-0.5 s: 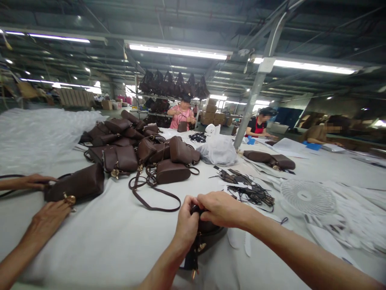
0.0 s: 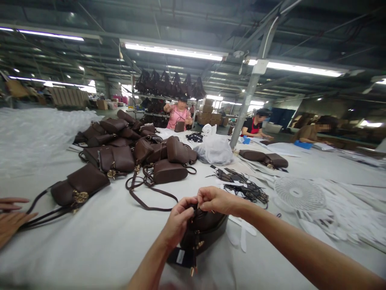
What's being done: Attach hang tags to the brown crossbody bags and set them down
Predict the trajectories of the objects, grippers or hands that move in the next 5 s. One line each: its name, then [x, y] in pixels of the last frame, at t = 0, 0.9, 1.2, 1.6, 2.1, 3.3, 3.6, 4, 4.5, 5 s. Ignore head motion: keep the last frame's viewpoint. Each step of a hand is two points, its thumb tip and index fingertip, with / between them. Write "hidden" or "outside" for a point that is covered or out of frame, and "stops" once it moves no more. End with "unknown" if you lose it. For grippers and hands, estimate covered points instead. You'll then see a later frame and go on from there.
brown crossbody bag: [204, 230] [205, 229] [209, 223] [211, 218] [211, 218] [205, 214] [195, 225] [191, 231] [201, 224] [204, 231]
left hand: [196, 211]/[197, 202] [200, 219]/[197, 207] [201, 215]/[204, 208] [201, 213]/[204, 213] [204, 213]/[207, 214] [207, 221]/[207, 203] [190, 230]/[197, 206] [189, 223]/[196, 207] [192, 225]/[190, 208] [193, 223]/[194, 208]
right hand: [204, 209]/[202, 204] [203, 210]/[207, 204] [206, 209]/[208, 205] [218, 201]/[219, 203] [218, 200]/[214, 205] [209, 214]/[217, 226] [194, 212]/[200, 223] [193, 217]/[204, 230] [188, 223]/[194, 229] [198, 208]/[193, 207]

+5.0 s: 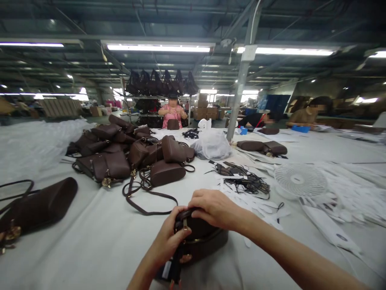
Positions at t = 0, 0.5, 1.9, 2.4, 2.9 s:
brown crossbody bag: [201, 236] [201, 228] hidden hidden [187, 218]
left hand: [189, 229]/[189, 211] [186, 221]/[186, 207] unknown
right hand: [193, 211]/[188, 211] [229, 199]/[220, 197] unknown

